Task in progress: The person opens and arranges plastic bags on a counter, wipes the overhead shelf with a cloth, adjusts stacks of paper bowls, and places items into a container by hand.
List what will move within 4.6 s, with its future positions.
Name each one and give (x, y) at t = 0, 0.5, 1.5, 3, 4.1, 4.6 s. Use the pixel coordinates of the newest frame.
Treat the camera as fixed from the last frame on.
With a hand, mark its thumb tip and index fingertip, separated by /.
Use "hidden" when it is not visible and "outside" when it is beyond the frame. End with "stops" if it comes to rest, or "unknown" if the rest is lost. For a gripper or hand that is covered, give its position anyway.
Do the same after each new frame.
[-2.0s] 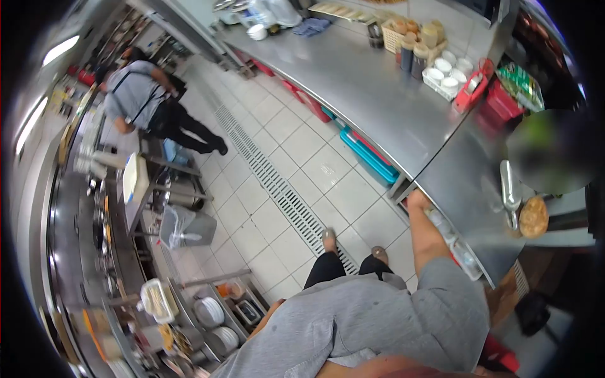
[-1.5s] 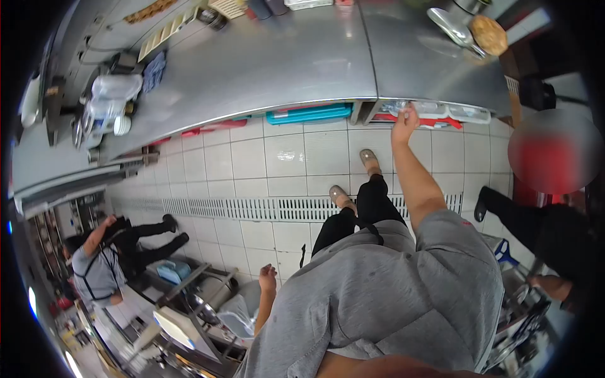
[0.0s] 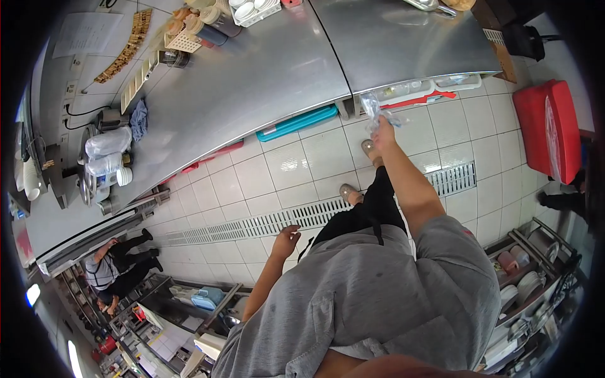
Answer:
folded stack of white plastic bags: hidden (345, 150) (184, 103) (184, 103) (184, 103) (168, 98)
clear wrapper with blue print: (376, 112) (372, 187) (195, 61) hidden (186, 63) (186, 63)
crumpled blue cloth: (139, 119) (139, 119) (139, 119) (96, 142) (304, 41) (304, 41)
bundle of nested translucent bags: (109, 143) (109, 143) (109, 143) (77, 141) (194, 35) (186, 35)
left hand: (299, 234)/(298, 227) (312, 189)/(313, 172) (136, 118)/(119, 135) (67, 147)/(62, 144) (172, 40)/(164, 26) (181, 112)/(179, 109)
right hand: (378, 115)/(375, 117) (383, 186)/(372, 192) (216, 89)/(207, 58) (83, 95)/(80, 96) (265, 53)/(276, 37) (186, 102)/(174, 90)

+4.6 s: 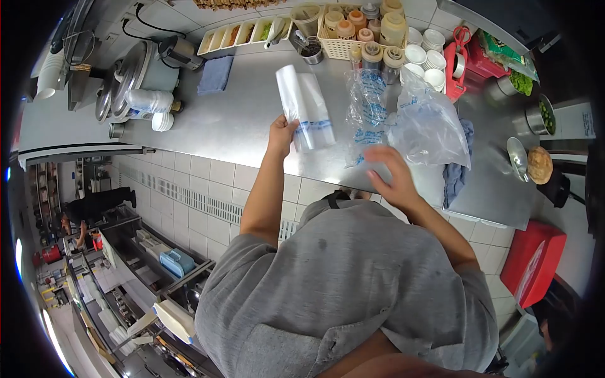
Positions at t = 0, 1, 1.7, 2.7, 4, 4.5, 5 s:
folded stack of white plastic bags: (305, 109) (299, 137) stops
clear plastic bag: hidden (242, 101) (228, 113) (326, 130) (427, 157) (423, 131) (435, 125)
left hand: (299, 123)/(297, 117) (233, 94)/(232, 83) (194, 122)/(199, 102) (301, 86)/(295, 57) (443, 79)/(438, 76) (400, 117)/(397, 108) (281, 86)/(281, 82)
right hand: (370, 174)/(370, 156) (319, 105)/(331, 96) (290, 104)/(297, 112) (365, 96)/(342, 99) (502, 171)/(489, 161) (433, 148)/(437, 148) (388, 180)/(392, 175)

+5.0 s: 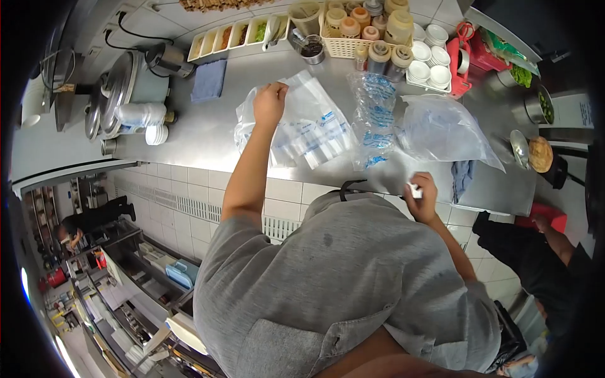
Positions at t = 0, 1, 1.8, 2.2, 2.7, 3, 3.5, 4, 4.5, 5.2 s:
clear wrapper with blue print: (375, 118) (375, 118) (375, 118) (375, 118) (375, 118) (375, 118) (355, 92) stops
clear plastic bag: (269, 128) (287, 125) (466, 259) (510, 245) (441, 130) (455, 127) stops
clear plastic bag: hidden hidden hidden hidden hidden hidden (296, 114) (304, 116) (302, 148) (433, 199)
left hand: (286, 91)/(285, 87) (276, 83)/(269, 70) (412, 109)/(408, 119) (437, 95)/(436, 108) (402, 111)/(399, 107) (395, 86)/(393, 86) (298, 84)/(293, 75) (278, 89)/(269, 84) (270, 135)/(267, 119) (415, 128)/(435, 130)
right hand: (405, 185)/(410, 180) (357, 113)/(360, 99) (494, 207)/(472, 204) (519, 184)/(503, 182) (436, 143)/(439, 144) (445, 153)/(447, 150) (370, 152)/(370, 134) (326, 112)/(338, 75) (383, 131)/(377, 117) (478, 194)/(456, 194)

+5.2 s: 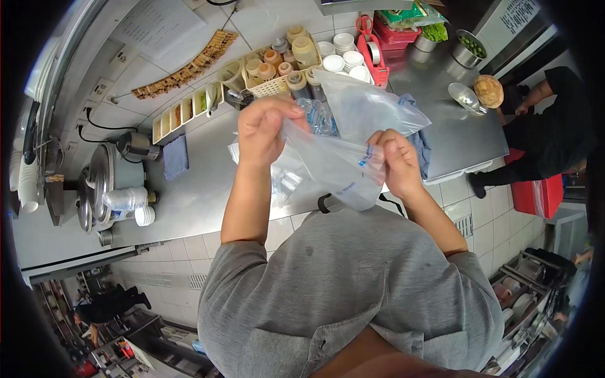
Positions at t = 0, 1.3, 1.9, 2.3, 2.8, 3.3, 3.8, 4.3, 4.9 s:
clear plastic bag: (336, 165) (367, 110) (367, 110) (367, 110) (367, 110) (367, 110) (367, 110) hidden hidden
clear plastic bag: hidden (259, 168) (253, 158) (236, 170) (233, 141) (252, 179) (311, 182) (327, 150) (365, 125)
left hand: (274, 119)/(303, 113) (263, 145)/(258, 133) (245, 136)/(243, 132) (216, 145)/(211, 142) (158, 102)/(164, 102) (215, 144)/(195, 124) (291, 214)/(290, 202) (292, 107)/(297, 88) (347, 116)/(345, 114)
right hand: (389, 144)/(377, 157) (343, 179)/(345, 172) (278, 167)/(283, 148) (294, 142)/(295, 145) (325, 166)/(296, 155) (284, 138)/(289, 137) (311, 134)/(317, 133) (406, 150)/(392, 154) (380, 136)/(380, 132)

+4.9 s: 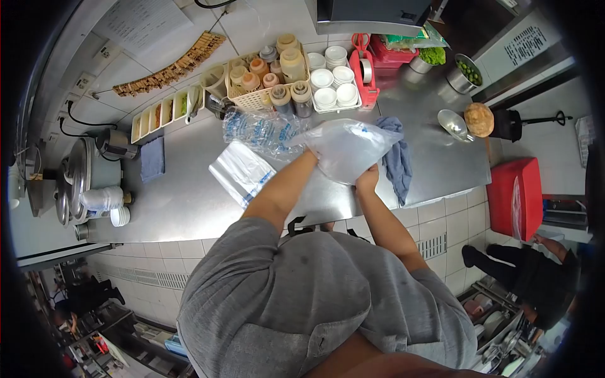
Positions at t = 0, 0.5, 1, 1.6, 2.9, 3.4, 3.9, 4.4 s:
clear plastic bag: hidden hidden (238, 181) (231, 189) (267, 262) (299, 296) (360, 149) (358, 140)
left hand: (330, 135)/(327, 132) (251, 147)/(249, 147) (256, 197)/(242, 188) (237, 190)/(226, 178) (295, 219)/(293, 205) (284, 231)/(274, 200) (320, 126)/(326, 126) (300, 140)/(301, 137)
right hand: (361, 158)/(362, 154) (377, 174)/(376, 175) (269, 198)/(274, 188) (254, 187)/(259, 190) (327, 182)/(343, 176) (389, 271)/(382, 246) (381, 152)/(376, 148) (374, 167)/(371, 170)

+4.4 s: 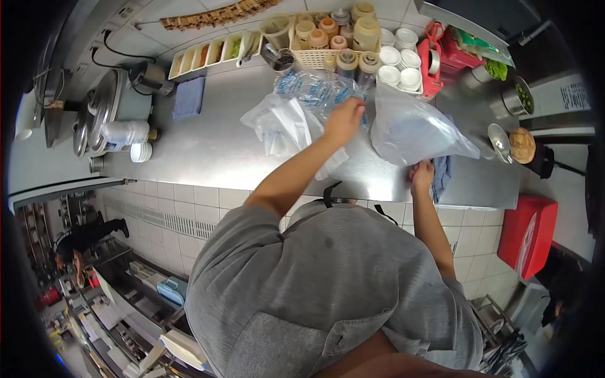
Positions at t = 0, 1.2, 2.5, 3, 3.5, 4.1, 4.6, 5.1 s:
clear plastic bag: hidden (300, 148) (290, 164) (353, 156) (385, 180) (402, 144) (412, 129) (443, 151)
clear plastic bag: hidden hidden hidden (240, 144) (270, 214) (343, 180) (385, 175) (372, 176)
left hand: (361, 110)/(362, 107) (278, 144)/(279, 146) (252, 78)/(262, 82) (177, 100)/(190, 109) (331, 188)/(381, 170) (376, 89)/(380, 100) (372, 110)/(367, 107) (364, 171)/(384, 141)
right hand: (420, 158)/(417, 160) (325, 153)/(330, 147) (338, 201)/(350, 180) (392, 178)/(402, 164) (416, 226)/(413, 226) (455, 161)/(451, 146) (430, 146)/(434, 142) (395, 178)/(410, 137)

